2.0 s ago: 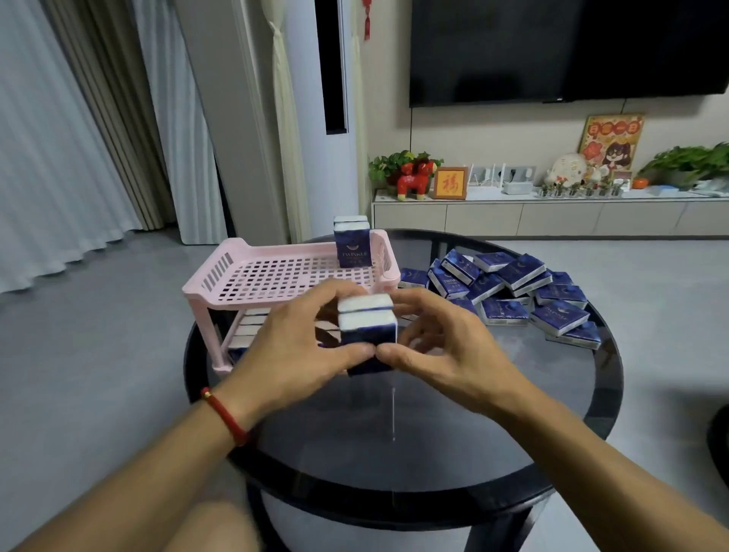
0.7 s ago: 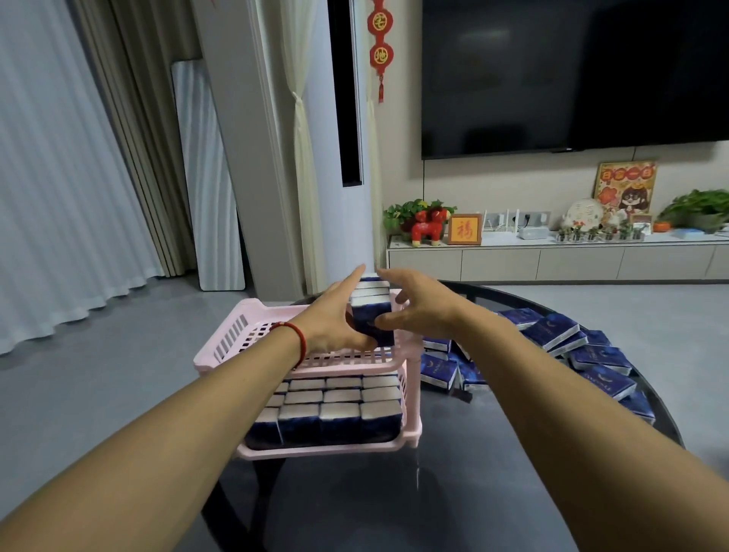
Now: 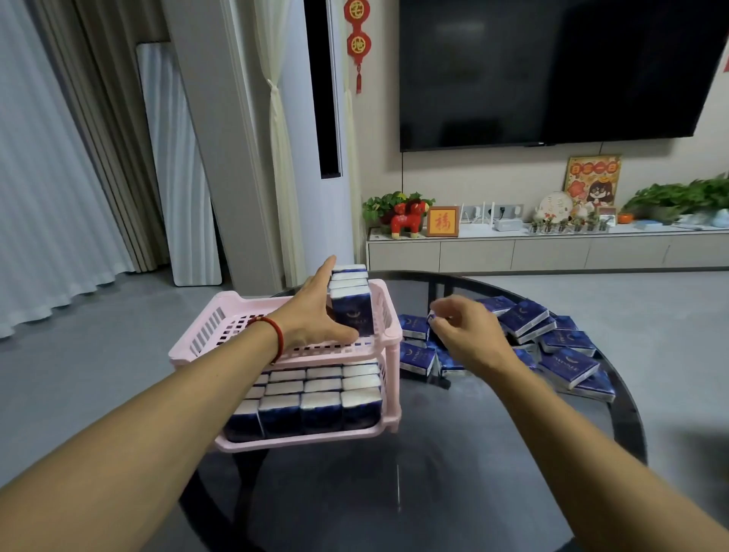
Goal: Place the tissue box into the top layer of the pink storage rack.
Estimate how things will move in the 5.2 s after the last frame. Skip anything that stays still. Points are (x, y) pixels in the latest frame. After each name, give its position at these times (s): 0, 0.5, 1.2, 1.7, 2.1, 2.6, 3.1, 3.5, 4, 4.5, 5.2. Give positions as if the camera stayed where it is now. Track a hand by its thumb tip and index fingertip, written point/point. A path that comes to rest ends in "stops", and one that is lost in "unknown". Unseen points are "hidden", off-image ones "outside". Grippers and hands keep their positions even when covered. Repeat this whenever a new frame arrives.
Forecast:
blue tissue pack: (417, 360) (417, 360) (434, 407) (454, 433) (465, 438) (468, 456) (446, 457) (443, 434) (438, 420) (371, 301) (352, 296)
blue tissue pack: hidden (456, 363) (456, 363) (456, 363) (456, 363) (489, 404) (475, 441) (454, 466) (446, 466) (349, 347) (336, 327)
left hand: (358, 340)/(336, 257) (303, 312)/(309, 277) (429, 465)/(432, 450) (439, 431)/(447, 444) (435, 449)/(426, 430) (460, 441)/(453, 424) (436, 458)/(450, 421) (450, 479)/(437, 415) (436, 464)/(430, 405) (332, 368)/(309, 315) (349, 341)/(339, 293)
right hand: (434, 318)/(432, 303) (431, 386)/(426, 381) (445, 431)/(452, 399) (449, 464)/(452, 419) (453, 390)/(452, 357) (492, 413)/(491, 392) (449, 463)/(476, 429) (443, 492)/(448, 423) (446, 454)/(449, 418) (372, 342)/(379, 299) (352, 324)/(363, 281)

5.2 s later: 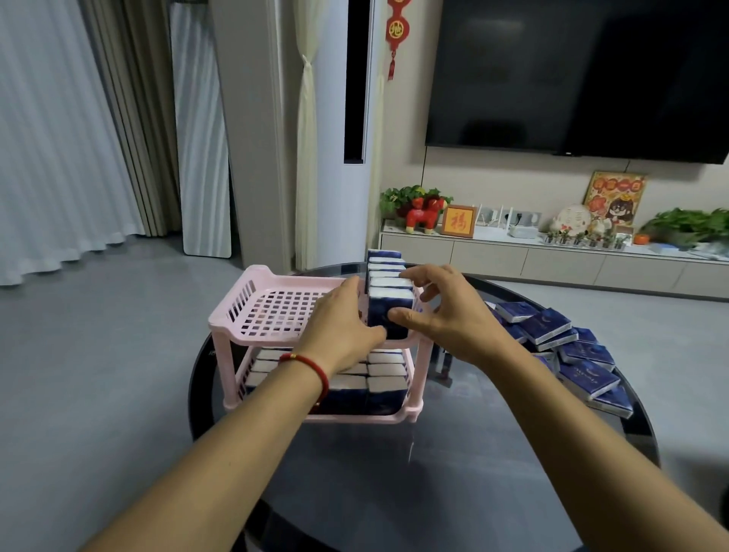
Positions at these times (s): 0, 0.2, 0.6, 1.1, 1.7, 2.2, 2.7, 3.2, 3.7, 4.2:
blue tissue pack: (544, 362) (544, 362) (544, 362) (520, 362) (484, 408) (473, 398) (392, 315) (394, 314) (390, 315) (388, 318)
left hand: (384, 328)/(377, 280) (392, 325)/(381, 278) (396, 325)/(387, 281) (367, 320)/(355, 261) (437, 442)/(458, 419) (447, 404)/(432, 365) (387, 329)/(383, 290) (388, 322)/(395, 290) (385, 328)/(378, 273) (361, 232)/(386, 258)
right hand: (389, 312)/(401, 270) (393, 315)/(411, 263) (394, 316)/(407, 268) (508, 358)/(510, 338) (478, 414)/(498, 407) (466, 440)/(457, 353) (437, 331)/(438, 289) (419, 334)/(410, 271) (408, 325)/(398, 281) (410, 270)/(398, 260)

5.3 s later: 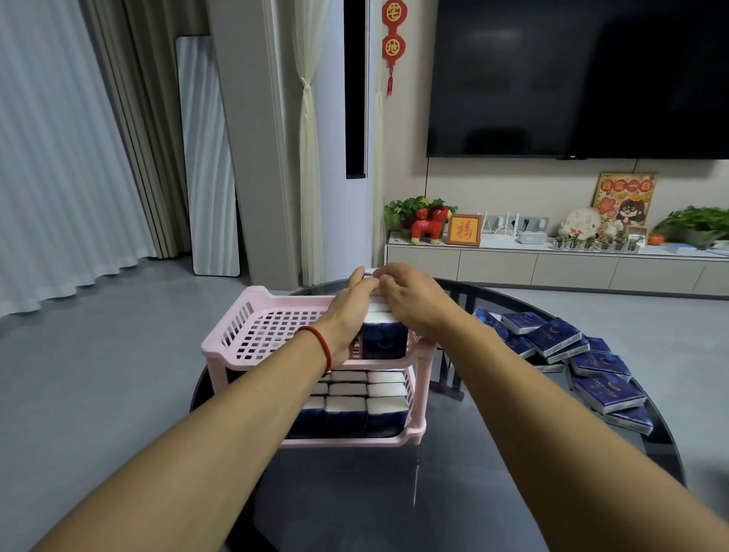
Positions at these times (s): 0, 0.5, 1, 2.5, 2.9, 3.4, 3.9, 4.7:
blue tissue pack: (609, 393) (609, 393) (609, 393) (601, 402) outside outside outside (620, 492)
blue tissue pack: (631, 419) (631, 419) (631, 419) (631, 419) (631, 419) (631, 419) (625, 415) (615, 409)
left hand: (384, 277)/(385, 271) (360, 284)/(383, 294) (376, 319)/(394, 294) (504, 489)/(539, 481) outside outside outside (625, 507)/(616, 475)
right hand: (389, 276)/(380, 286) (395, 319)/(399, 284) (396, 325)/(398, 298) (600, 422)/(607, 402) outside outside outside (660, 443)/(654, 441)

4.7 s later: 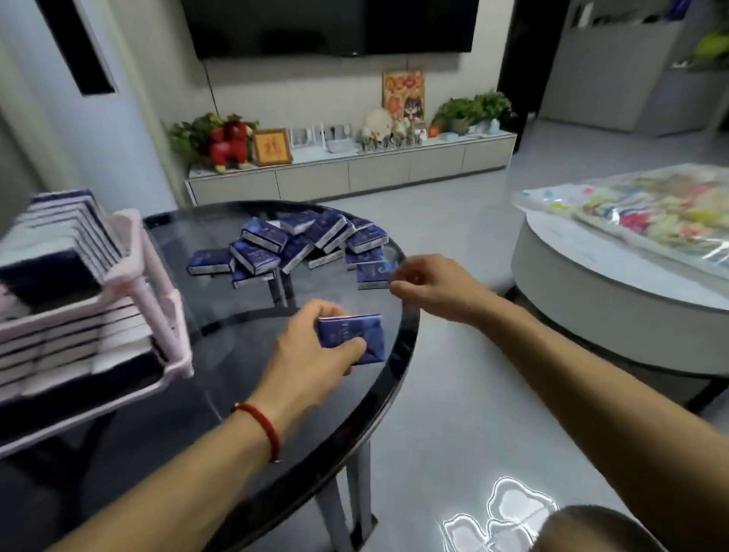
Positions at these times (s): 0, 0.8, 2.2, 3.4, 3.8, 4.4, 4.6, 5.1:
blue tissue pack: (351, 338) (191, 387) outside (11, 210) (19, 212) (1, 210) outside outside
blue tissue pack: (377, 274) (305, 345) outside (38, 247) (44, 248) outside outside outside
blue tissue pack: (254, 256) (254, 256) (254, 256) (254, 256) (254, 256) (254, 256) (254, 256) (257, 275)
left hand: (361, 347)/(351, 325) (195, 385)/(198, 370) outside (34, 259)/(36, 217) (48, 273)/(11, 197) outside (192, 347)/(217, 326) (236, 364)/(253, 342)
right hand: (395, 288)/(396, 288) (310, 370)/(278, 325) (100, 308)/(86, 291) (127, 306)/(131, 240) (126, 305)/(132, 238) (240, 305)/(244, 289) (255, 295)/(262, 258) (263, 291)/(270, 277)

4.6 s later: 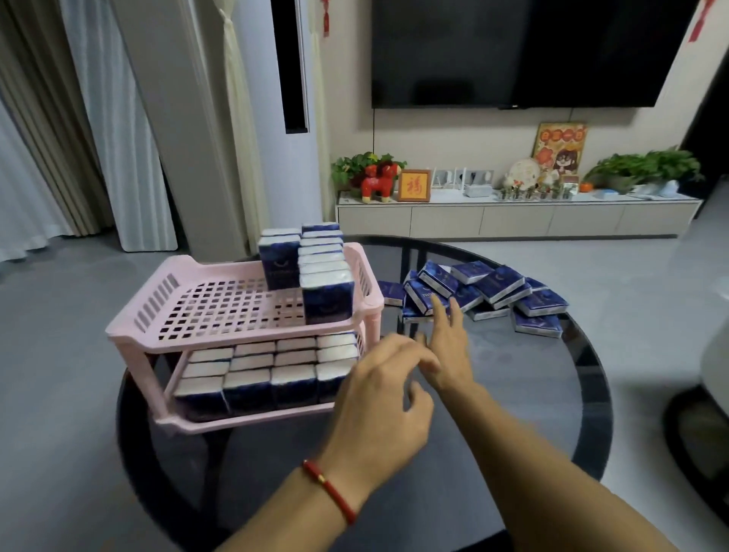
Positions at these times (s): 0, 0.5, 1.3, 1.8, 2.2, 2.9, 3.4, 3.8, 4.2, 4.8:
blue tissue pack: (421, 296) (422, 314) (439, 385) (424, 406) (402, 397) (382, 408) (241, 255) (271, 248) (276, 247) (280, 246)
blue tissue pack: (416, 314) (416, 314) (416, 314) (463, 375) (437, 447) (390, 478) (218, 285) (273, 281) (276, 280) (279, 278)
left hand: (410, 385)/(437, 371) (424, 406)/(442, 389) (439, 380)/(427, 367) (427, 400)/(415, 365) (427, 422)/(413, 369) (380, 443)/(384, 375) (219, 299)/(219, 233) (271, 286)/(279, 240) (288, 295)/(283, 223) (293, 298)/(284, 248)
right hand: (421, 333)/(432, 299) (426, 331)/(434, 318) (449, 356)/(443, 324) (454, 384)/(473, 357) (412, 449)/(423, 364) (390, 444)/(386, 388) (378, 333)/(382, 295) (369, 335)/(374, 287) (368, 340)/(374, 290) (367, 342)/(375, 288)

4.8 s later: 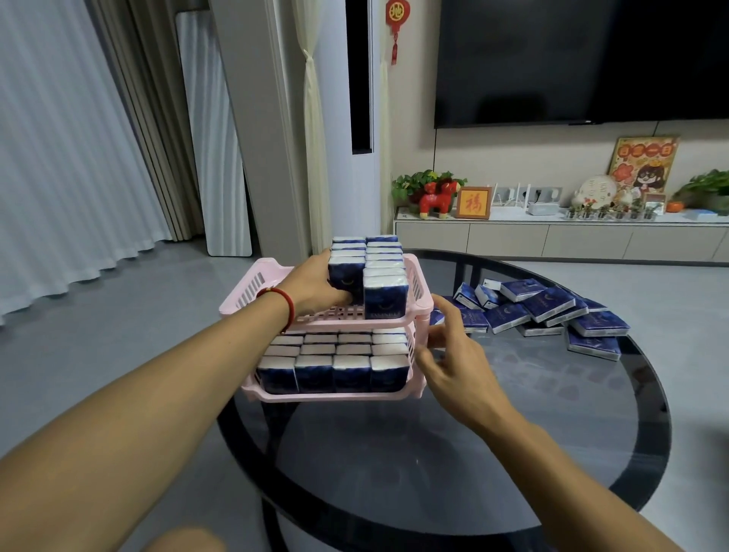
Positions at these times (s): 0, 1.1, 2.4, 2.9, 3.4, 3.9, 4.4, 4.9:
blue tissue pack: (473, 320) (461, 341) (437, 414) (438, 423) (434, 407) (426, 403) (306, 256) (343, 267)
blue tissue pack: (436, 322) (436, 322) (447, 343) (471, 408) (435, 435) (430, 432) (315, 289) (344, 295)
left hand: (355, 298)/(350, 256) (442, 423)/(458, 398) (434, 408)/(438, 378) (464, 409)/(453, 394) (427, 461)/(433, 398) (430, 440)/(427, 396) (306, 299)/(315, 243) (339, 293)/(348, 256)
right hand: (417, 340)/(427, 293) (472, 349)/(472, 342) (447, 359)/(458, 352) (468, 436)/(490, 391) (453, 439)/(443, 391) (447, 432)/(436, 387) (431, 330)/(426, 305) (413, 334)/(429, 286)

